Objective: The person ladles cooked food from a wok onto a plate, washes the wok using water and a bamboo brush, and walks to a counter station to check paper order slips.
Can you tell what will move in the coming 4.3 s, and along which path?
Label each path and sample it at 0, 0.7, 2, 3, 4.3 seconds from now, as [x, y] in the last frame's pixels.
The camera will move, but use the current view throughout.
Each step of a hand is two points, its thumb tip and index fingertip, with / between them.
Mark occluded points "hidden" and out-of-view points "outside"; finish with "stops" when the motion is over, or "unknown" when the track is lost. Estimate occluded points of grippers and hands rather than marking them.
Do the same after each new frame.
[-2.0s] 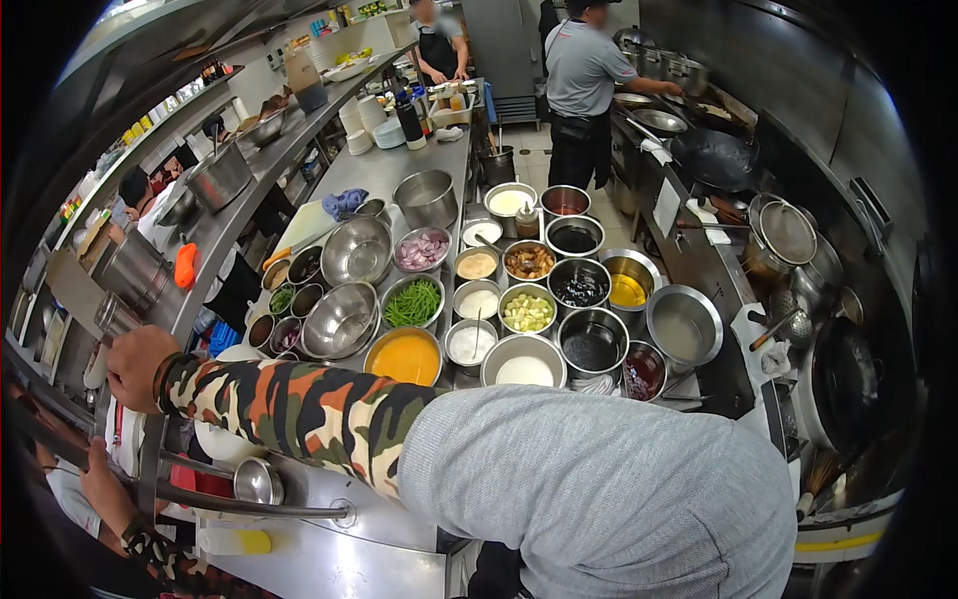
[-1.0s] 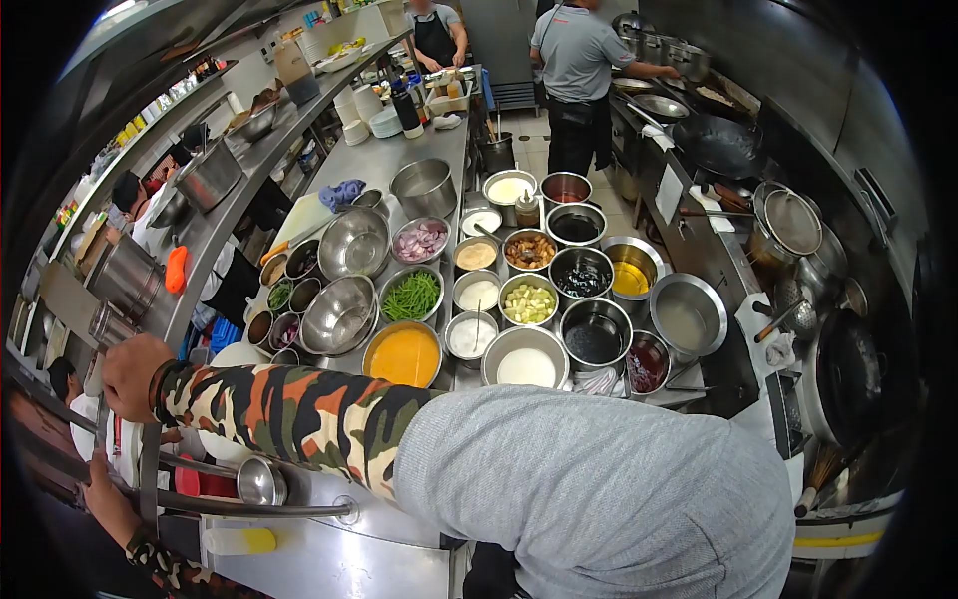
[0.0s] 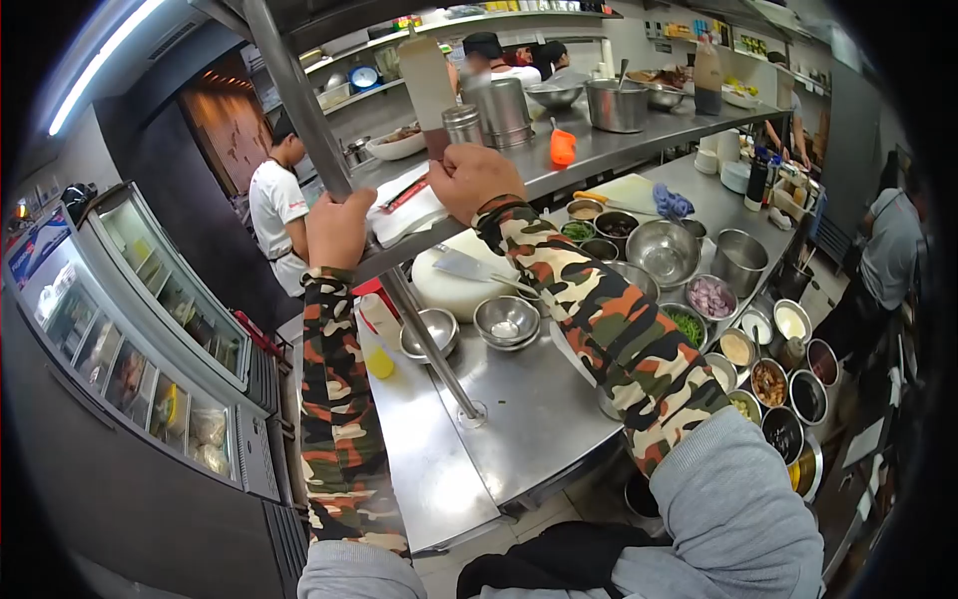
right hand: [438, 164]/[451, 171] [440, 166]/[451, 170] [433, 154]/[451, 155] [443, 151]/[463, 153] [441, 160]/[453, 164]

